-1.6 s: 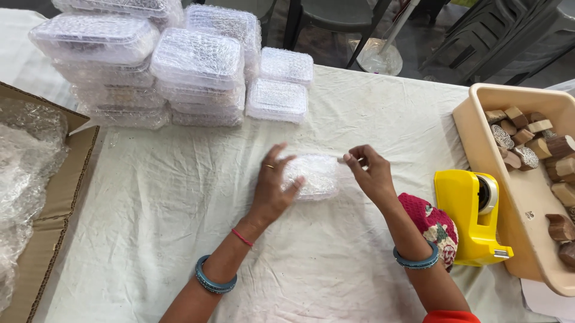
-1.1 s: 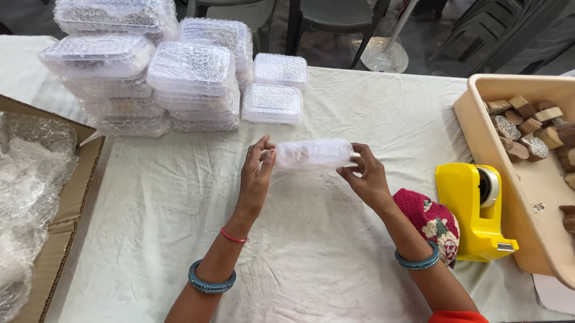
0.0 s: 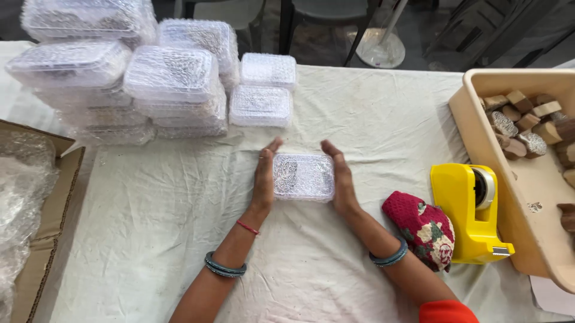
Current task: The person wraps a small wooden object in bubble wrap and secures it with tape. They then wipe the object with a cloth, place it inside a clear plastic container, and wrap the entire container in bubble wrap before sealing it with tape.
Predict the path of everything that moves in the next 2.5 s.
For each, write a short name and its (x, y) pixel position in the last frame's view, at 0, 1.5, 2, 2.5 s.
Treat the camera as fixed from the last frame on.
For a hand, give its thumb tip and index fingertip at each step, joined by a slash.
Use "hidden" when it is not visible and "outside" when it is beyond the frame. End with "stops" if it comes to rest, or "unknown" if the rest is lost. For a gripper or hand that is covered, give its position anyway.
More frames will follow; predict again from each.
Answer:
small bubble-wrapped container: (304, 177) (268, 51) (263, 51) (258, 48)
left hand: (267, 151)/(281, 139) (227, 161)/(244, 149) (234, 160)/(249, 149) (238, 159)/(252, 149)
right hand: (335, 157)/(324, 142) (279, 74)/(290, 26) (274, 81)/(282, 23) (250, 72)/(242, 48)

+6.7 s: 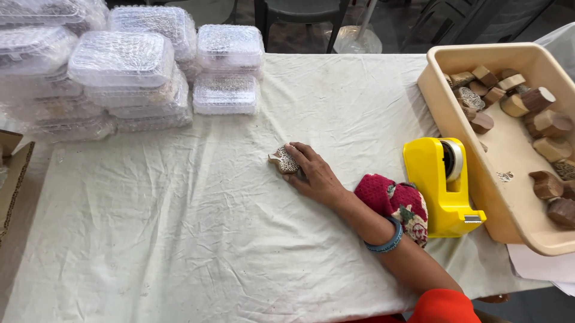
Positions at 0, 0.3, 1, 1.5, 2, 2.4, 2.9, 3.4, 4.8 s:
carved wooden tree stamp: (285, 161) (287, 160) (297, 162) (289, 163) (295, 167) (300, 170) (310, 178) (313, 177) (294, 165)
red floral cloth: (395, 205) (395, 205) (395, 220) (308, 164) (287, 165) (323, 170) (323, 186) stops
right hand: (284, 178)/(287, 143) (286, 177)/(287, 144) (384, 226)/(378, 187) (316, 171)/(304, 152) (297, 181)/(292, 167) (332, 169)/(328, 155) (331, 168)/(321, 158) (332, 164)/(331, 159) (334, 175)/(336, 167)

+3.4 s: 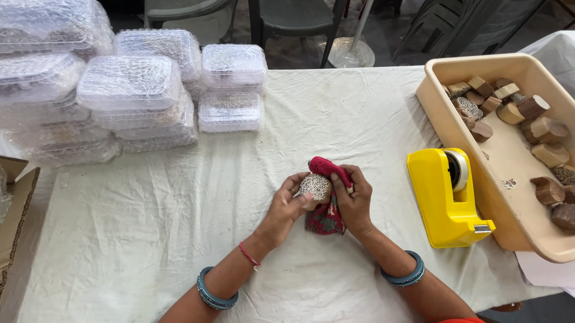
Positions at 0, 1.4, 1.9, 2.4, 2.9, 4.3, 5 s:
carved wooden tree stamp: (314, 189) (295, 178) (303, 188) (305, 192) (292, 174) (305, 184) (301, 181)
red floral cloth: (329, 197) (328, 197) (320, 193) (321, 190) (306, 200) (332, 191) (320, 199)
left hand: (314, 198)/(310, 175) (301, 190)/(286, 164) (315, 209)/(303, 167) (314, 208)/(311, 171) (302, 192)/(289, 160) (306, 197)/(304, 176) (299, 190)/(292, 171)
right hand: (333, 175)/(331, 170) (335, 186)/(337, 178) (320, 192)/(316, 177) (323, 190)/(319, 175) (314, 205)/(305, 192) (339, 171)/(338, 163) (310, 194)/(320, 165)

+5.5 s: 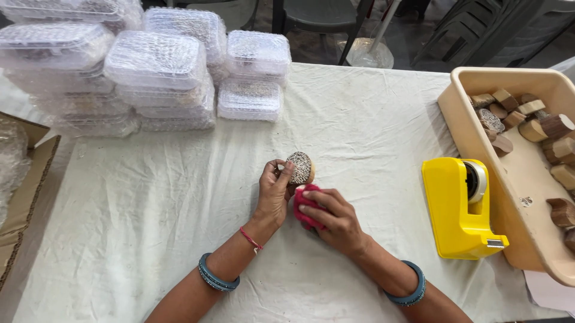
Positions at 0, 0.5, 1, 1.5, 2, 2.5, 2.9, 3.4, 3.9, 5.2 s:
carved wooden tree stamp: (300, 168) (307, 169) (297, 168) (301, 169) (310, 183) (308, 176) (327, 201) (289, 167) (304, 178) (374, 148)
red floral cloth: (307, 205) (328, 193) (316, 196) (326, 196) (323, 202) (323, 209) (339, 222) (343, 228) (379, 186) (379, 186)
left hand: (292, 165)/(286, 162) (310, 180)/(302, 158) (292, 167)/(293, 160) (290, 165)/(298, 161) (329, 198)/(306, 165) (310, 197)/(303, 150) (314, 210)/(331, 172) (306, 181)/(283, 152) (316, 194)/(293, 151) (290, 212)/(284, 182)
right hand: (309, 214)/(305, 202) (325, 189)/(328, 171) (316, 202)/(312, 187) (329, 189)/(326, 171) (316, 199)/(328, 166) (329, 201)/(326, 182) (338, 175)/(327, 176) (337, 203)/(344, 204) (311, 193)/(322, 162) unknown

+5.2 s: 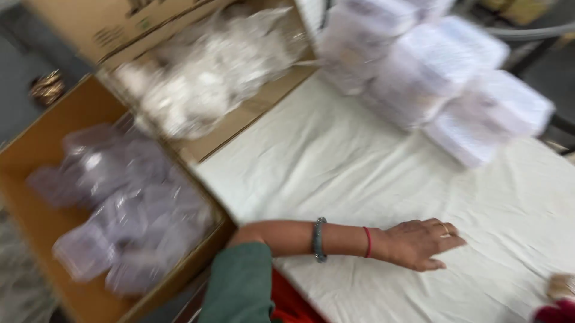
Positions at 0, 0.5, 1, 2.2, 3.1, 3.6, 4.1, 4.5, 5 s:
red floral cloth: (557, 315) (557, 315) (557, 315) (557, 315) (557, 315) (557, 315) outside outside (475, 239)
clear hinged plastic container: hidden (126, 217) (130, 216) (503, 294) (499, 293) (484, 268) (488, 251) (483, 269) (496, 263)
left hand: (440, 266)/(457, 239) (123, 198)/(120, 196) (139, 214)/(119, 213) (518, 262)/(509, 244) (507, 312)/(543, 253) (460, 224)/(462, 227) (480, 224)/(480, 217) (469, 215)/(481, 229) (466, 207)/(493, 226)

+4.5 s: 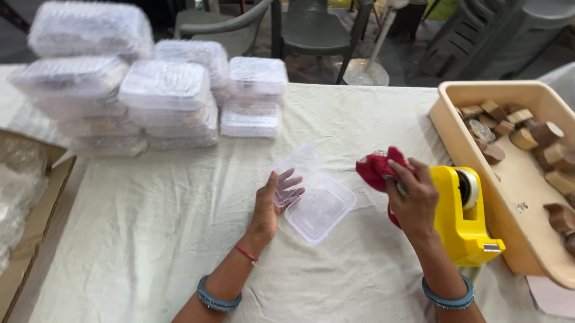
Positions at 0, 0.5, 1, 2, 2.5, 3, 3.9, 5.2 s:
red floral cloth: (385, 175) (285, 187) (308, 191) (321, 194) (321, 187) (313, 209) (286, 236) (332, 188)
clear hinged plastic container: (310, 196) (308, 188) (300, 196) (294, 190) (296, 181) (284, 172) (281, 169) (263, 179)
left hand: (271, 172)/(291, 170) (261, 170)/(290, 164) (273, 174)/(293, 165) (274, 176)/(287, 164) (283, 177)/(292, 166) (267, 178)/(285, 165) (263, 176)/(283, 166) (229, 161)/(249, 162)
right hand: (386, 179)/(387, 160) (282, 197)/(277, 181) (311, 191)/(306, 176) (334, 193)/(324, 179) (324, 183)/(328, 176) (289, 210)/(281, 196) (286, 232)/(272, 210) (343, 176)/(339, 160)

